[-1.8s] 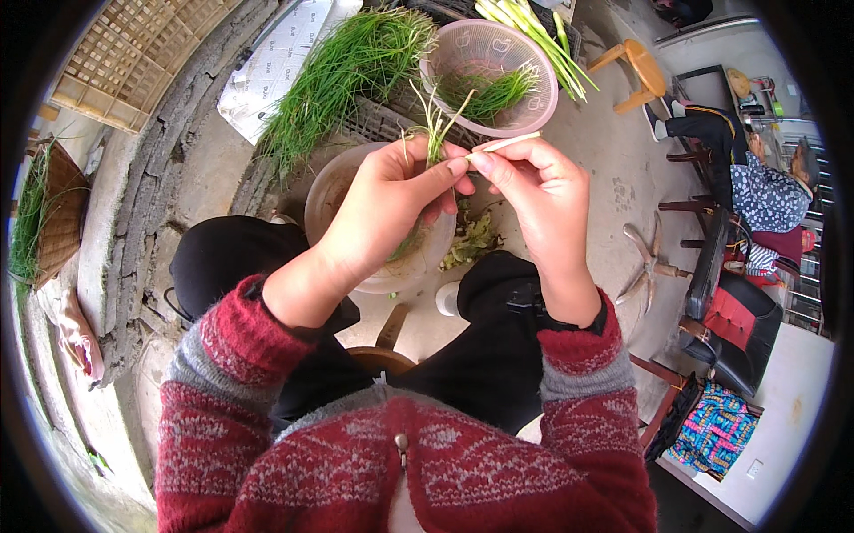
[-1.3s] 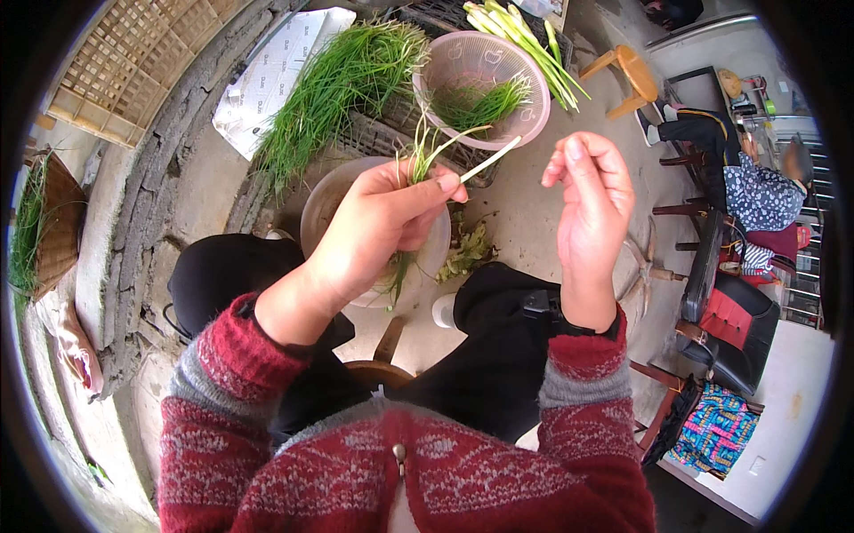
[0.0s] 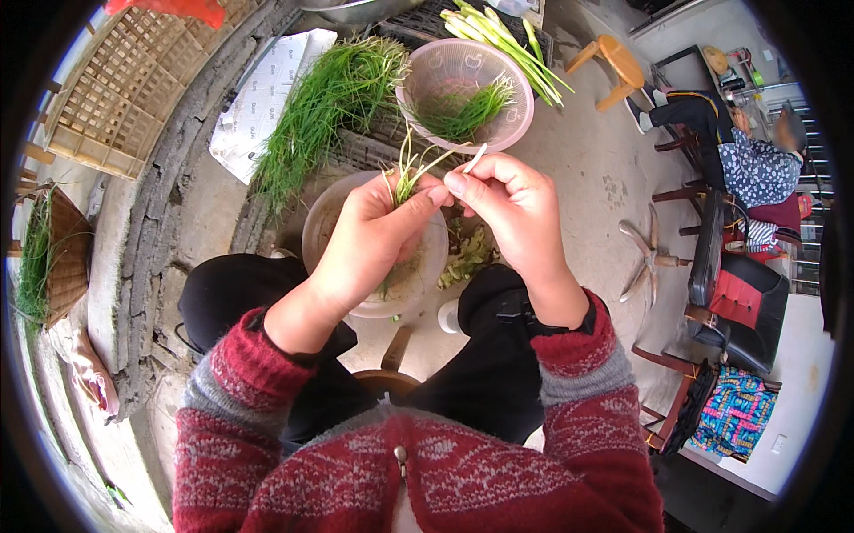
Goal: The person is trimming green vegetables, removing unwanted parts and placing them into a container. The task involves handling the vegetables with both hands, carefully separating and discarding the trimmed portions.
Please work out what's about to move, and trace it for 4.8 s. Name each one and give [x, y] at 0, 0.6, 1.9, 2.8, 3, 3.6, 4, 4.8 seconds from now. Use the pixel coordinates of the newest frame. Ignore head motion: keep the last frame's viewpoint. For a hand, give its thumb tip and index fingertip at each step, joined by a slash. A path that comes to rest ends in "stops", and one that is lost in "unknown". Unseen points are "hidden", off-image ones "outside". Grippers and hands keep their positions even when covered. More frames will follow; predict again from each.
left hand: [438, 191]/[446, 201] [432, 187]/[438, 197] [427, 187]/[438, 203] [432, 187]/[442, 205] [428, 188]/[441, 212] [427, 182]/[439, 206] [423, 182]/[435, 206] [434, 196]/[441, 210]
right hand: [455, 180]/[454, 180] [457, 189]/[450, 182] [458, 188]/[451, 182] [462, 181]/[455, 175] [465, 185]/[460, 181] [462, 182]/[454, 178] [463, 182]/[455, 177] [478, 171]/[466, 187]

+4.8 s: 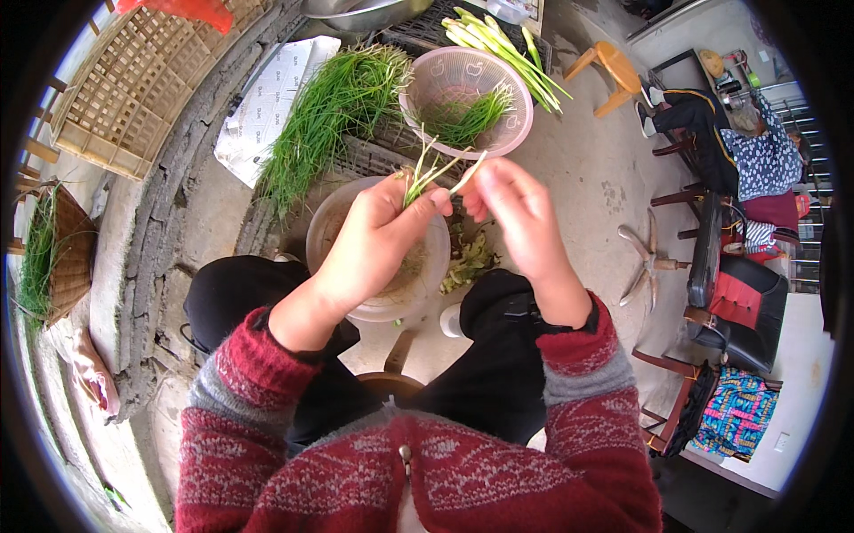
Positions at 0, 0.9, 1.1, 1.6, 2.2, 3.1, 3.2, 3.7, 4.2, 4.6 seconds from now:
small bunch of green onions: [407, 209] [416, 210] [416, 214] [398, 211] [402, 211] [407, 215] [410, 216] [332, 188] [366, 194] [366, 201]
long green onion stalk: [447, 196] [451, 194] [457, 210] [435, 193] [444, 202] [436, 201] [445, 202] [551, 178] [568, 203] [559, 201]
left hand: [440, 197]/[446, 211] [443, 199]/[446, 225] [446, 206]/[449, 234] [426, 186]/[430, 215] [432, 199]/[436, 227] [431, 189]/[461, 204] [434, 194]/[459, 211] [341, 187]/[349, 199] [411, 178]/[407, 185] [408, 179]/[415, 183]
right hand: [481, 173]/[470, 189] [458, 192]/[459, 199] [508, 157]/[497, 173] [501, 173]/[494, 160] [533, 146]/[521, 151] [461, 187]/[441, 177] [475, 167]/[456, 168] [653, 147]/[637, 136] [648, 139]/[628, 124] [652, 121]/[632, 105]

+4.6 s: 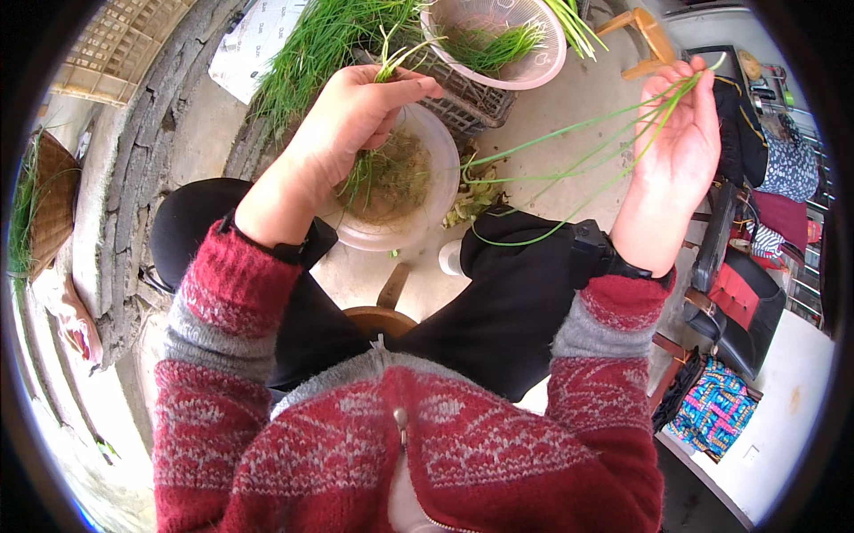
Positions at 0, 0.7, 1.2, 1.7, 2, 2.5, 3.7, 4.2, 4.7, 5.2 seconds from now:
small bunch of green onions: [376, 107] [430, 140] [427, 131] [404, 122] [383, 121] [377, 110] [395, 144] [391, 137] [442, 162] [471, 164]
long green onion stalk: [600, 140] [619, 136] [616, 136] [622, 116] [629, 117] [639, 117] [629, 113] [628, 86] [665, 55] [665, 81]
left hand: [431, 84]/[438, 92] [468, 171]/[481, 147] [482, 153]/[485, 143] [449, 112]/[460, 122] [425, 96]/[427, 105] [424, 91]/[432, 92] [433, 102]/[439, 110] [435, 99]/[438, 96] [484, 155]/[502, 167] [507, 162]/[519, 180]
right hand: [712, 84]/[694, 62] [725, 93]/[711, 71] [726, 104]/[715, 86] [741, 126]/[726, 110] [757, 141]/[745, 124] [763, 153]/[754, 133] [756, 149]/[743, 130] [739, 144]/[725, 129] [714, 125]/[711, 120] [707, 112]/[704, 109]

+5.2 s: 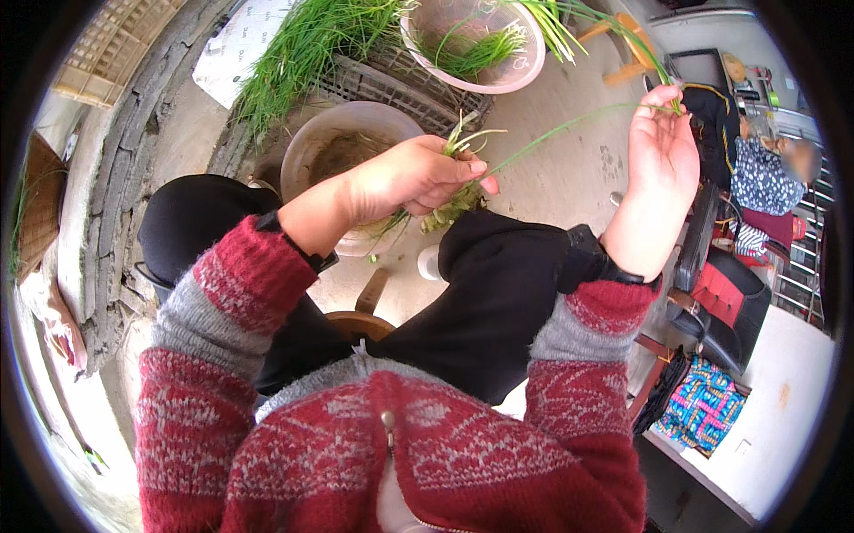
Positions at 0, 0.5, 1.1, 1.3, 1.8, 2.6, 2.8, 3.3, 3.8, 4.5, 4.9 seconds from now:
small bunch of green onions: [444, 167] [413, 176] [378, 174] [369, 165] [346, 138] [403, 124] [399, 115] [407, 123] [431, 127] [344, 115] [352, 91]
long green onion stalk: [640, 80] [627, 106] [626, 75] [605, 65] [592, 68] [501, 155] [501, 145] [494, 161] [494, 153] [595, 130] [551, 150]
thin green onion stalk: hidden hidden hidden hidden hidden hidden hidden hidden [452, 113] [569, 111] [538, 131]
left hand: [480, 164]/[493, 182] [467, 167]/[475, 196] [417, 133]/[430, 149] [394, 115]/[406, 127] [372, 75]/[378, 83] [416, 80]/[461, 96] [418, 97]/[459, 96] [428, 113]/[463, 112] [462, 118]/[471, 144] [359, 91]/[358, 115] [392, 64]/[381, 90]
right hand: [685, 110]/[682, 107] [684, 126]/[681, 118] [697, 130]/[686, 118] [694, 129]/[683, 119] [686, 131]/[674, 123] [532, 84]/[526, 133] [518, 86]/[473, 107] [493, 106]/[473, 96] [488, 97]/[480, 94] [687, 121]/[677, 112] [614, 91]/[597, 86]

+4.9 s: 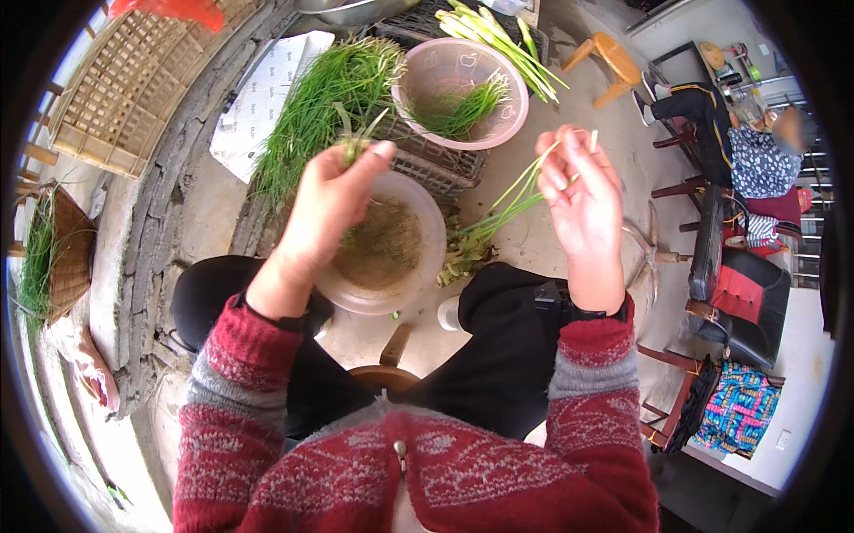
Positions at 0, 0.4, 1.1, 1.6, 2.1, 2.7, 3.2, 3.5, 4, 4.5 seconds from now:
small bunch of green onions: [351, 176] [395, 193] [386, 192] [301, 137] [379, 198] [387, 196] [390, 203] [386, 201] [390, 203] [325, 189]
long green onion stalk: [527, 204] [480, 219] [487, 222] [497, 250] [482, 235] [469, 222] [479, 220] [488, 215] [481, 228] [453, 235]
thin green onion stalk: [514, 189] [455, 203] [450, 204] [477, 237] [450, 214] [444, 203] [433, 219] [427, 220] [430, 215] [346, 169]
left hand: [381, 148]/[375, 172] [452, 192]/[453, 189] [419, 184]/[418, 179] [336, 129]/[331, 135] [440, 195]/[447, 185] [445, 203]/[448, 201] [441, 191]/[450, 216] [437, 190]/[445, 215] [440, 191]/[448, 209] [344, 124]/[367, 130]
right hand: [576, 136]/[561, 135] [478, 158]/[472, 164] [448, 198]/[446, 191] [470, 228]/[467, 224] [453, 213]/[453, 207] [450, 192]/[448, 183] [468, 187]/[463, 175] [522, 155]/[503, 156] [451, 197]/[448, 182] [440, 210]/[431, 182]

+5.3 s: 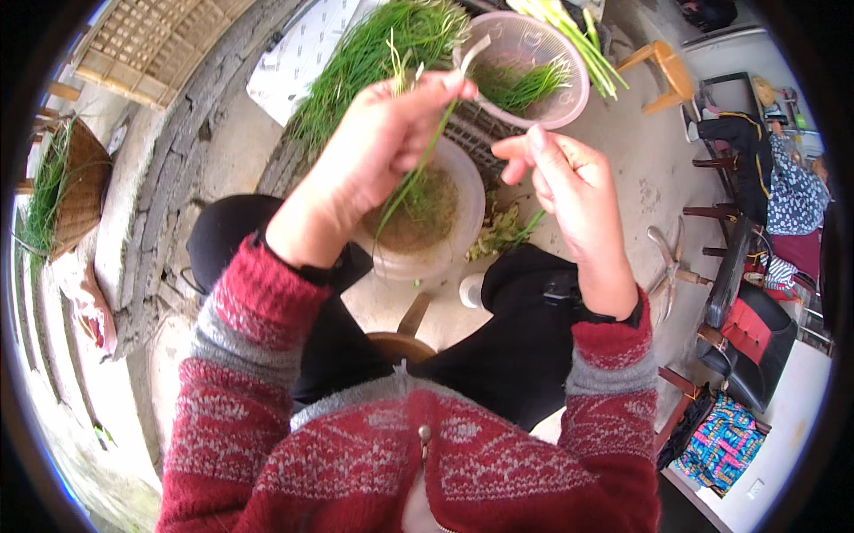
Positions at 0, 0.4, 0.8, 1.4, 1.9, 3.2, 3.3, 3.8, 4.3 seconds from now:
small bunch of green onions: [406, 133] [452, 154] [474, 174] [476, 177] [474, 158] [455, 140] [454, 142] [453, 146] [441, 144]
long green onion stalk: [538, 217] [568, 150] [548, 204] [562, 207] [572, 201] [605, 183] [599, 184] [567, 196] [601, 179]
thin green onion stalk: [439, 131] [541, 154] hidden hidden hidden hidden hidden hidden hidden
thin green onion stalk: hidden hidden hidden [496, 168] [506, 160] [537, 146] [531, 147] [525, 152] [503, 150]
left hand: [453, 82]/[470, 95] [503, 143]/[515, 158] [522, 192]/[529, 198] [522, 193]/[528, 186] [509, 140]/[505, 188] [512, 132]/[519, 149] [519, 141]/[524, 150] [513, 160]/[516, 162] [499, 148]/[498, 149]
right hand: [529, 134]/[500, 141] [647, 107]/[597, 85] [545, 120]/[520, 131] [528, 162]/[520, 151] [548, 150]/[544, 142] [640, 118]/[628, 109] [624, 116]/[614, 106] [562, 137]/[549, 118] [659, 117]/[635, 111]

